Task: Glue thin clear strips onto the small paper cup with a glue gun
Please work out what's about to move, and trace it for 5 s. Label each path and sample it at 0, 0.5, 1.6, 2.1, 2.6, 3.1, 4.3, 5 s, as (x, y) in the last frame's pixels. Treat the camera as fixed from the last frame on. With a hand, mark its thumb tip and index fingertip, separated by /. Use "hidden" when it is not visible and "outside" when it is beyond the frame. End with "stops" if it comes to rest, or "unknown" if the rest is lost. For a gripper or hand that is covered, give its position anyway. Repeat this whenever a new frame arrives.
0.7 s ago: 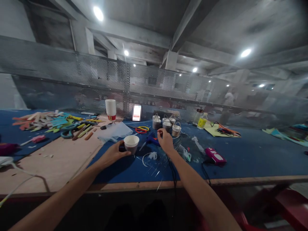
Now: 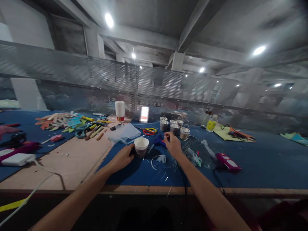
left hand: (133, 154)/(140, 146) (129, 150)/(133, 142) (120, 139)/(119, 140) (117, 133)/(117, 136) (123, 143)/(123, 140) (123, 140)/(122, 141) (141, 121)/(140, 118) (140, 120)/(139, 118)
right hand: (165, 136)/(164, 135) (165, 137)/(164, 136) (193, 126)/(192, 124) (164, 138)/(162, 137) (165, 139)/(162, 138) (165, 139)/(163, 138) (164, 139)/(161, 139) (162, 141)/(160, 140)

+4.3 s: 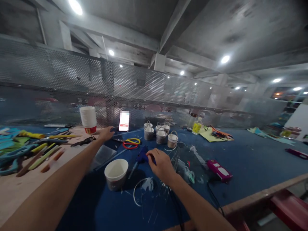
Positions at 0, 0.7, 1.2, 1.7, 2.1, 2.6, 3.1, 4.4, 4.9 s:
small roll of clear strip: hidden hidden (114, 126) (108, 128) (102, 142) (108, 148) (109, 148) (87, 157) (85, 155)
left hand: (120, 131)/(118, 127) (119, 129)/(117, 126) (117, 129)/(117, 126) (114, 128)/(111, 124) (105, 134)/(110, 134) (107, 149)/(111, 141) (105, 150)/(112, 144) (94, 150)/(92, 146) (91, 150)/(92, 143)
right hand: (150, 156)/(146, 156) (148, 158)/(144, 158) (148, 158)/(145, 158) (151, 155)/(147, 155) (152, 152)/(148, 152) (117, 152)/(122, 140) (120, 143)/(119, 145) (167, 129)/(167, 131) (158, 132)/(156, 138)

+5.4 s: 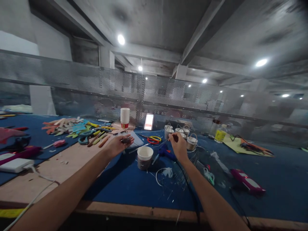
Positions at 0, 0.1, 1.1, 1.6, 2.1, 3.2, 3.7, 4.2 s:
small roll of clear strip: (126, 141) (126, 140) (126, 141) (127, 140) (125, 140) (127, 138) (132, 128) hidden
left hand: (128, 139)/(130, 133) (129, 138)/(130, 133) (130, 137)/(131, 135) (130, 131)/(132, 138) (131, 135)/(131, 139) (132, 134)/(131, 134) (136, 119)/(137, 120) (143, 129)/(142, 129)

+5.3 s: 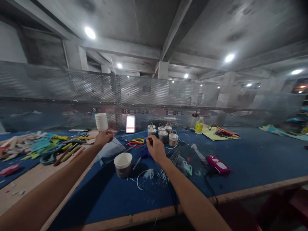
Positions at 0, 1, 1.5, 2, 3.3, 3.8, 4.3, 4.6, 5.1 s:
thin clear strip: (138, 139) (140, 146) (141, 148) (139, 147) (136, 146) (130, 149) stops
left hand: (117, 134)/(113, 135) (112, 156)/(114, 153) (119, 172)/(123, 152) (126, 172)/(125, 157) (116, 173)/(124, 156) (114, 164)/(120, 155) (115, 160)/(118, 155) (115, 161)/(118, 156) (114, 164)/(118, 162)
right hand: (147, 140)/(146, 139) (148, 139)/(146, 139) (153, 141)/(146, 137) (149, 141)/(144, 138) (149, 141)/(143, 141) (149, 141)/(143, 140) (149, 142)/(142, 141) stops

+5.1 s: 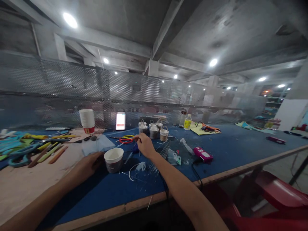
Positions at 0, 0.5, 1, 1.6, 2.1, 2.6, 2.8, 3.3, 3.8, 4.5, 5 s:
left hand: (103, 161)/(107, 159) (97, 159)/(104, 156) (98, 154)/(102, 154) (99, 153)/(103, 154) (100, 153)/(103, 154) (100, 153)/(103, 155) (100, 153)/(103, 155) (100, 154)/(103, 155) (101, 153)/(102, 146) (101, 154)/(101, 144) (101, 154)/(101, 144)
right hand: (139, 139)/(132, 139) (139, 139)/(132, 139) (139, 139)/(132, 140) (139, 140)/(132, 139) (139, 140)/(132, 140) (139, 140)/(132, 140) (139, 140)/(132, 140) (139, 140)/(132, 140) (136, 139)/(131, 134) (137, 140)/(139, 128) (139, 138)/(144, 125)

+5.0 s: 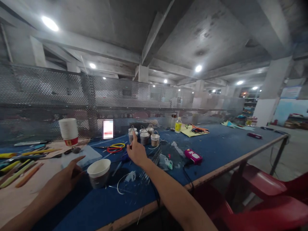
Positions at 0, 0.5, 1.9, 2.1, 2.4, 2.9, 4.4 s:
right hand: (128, 146)/(134, 132) (128, 147)/(132, 133) (127, 148)/(128, 137) (127, 148)/(128, 137) (127, 148)/(127, 137) (127, 149)/(127, 137) (127, 149)/(126, 140)

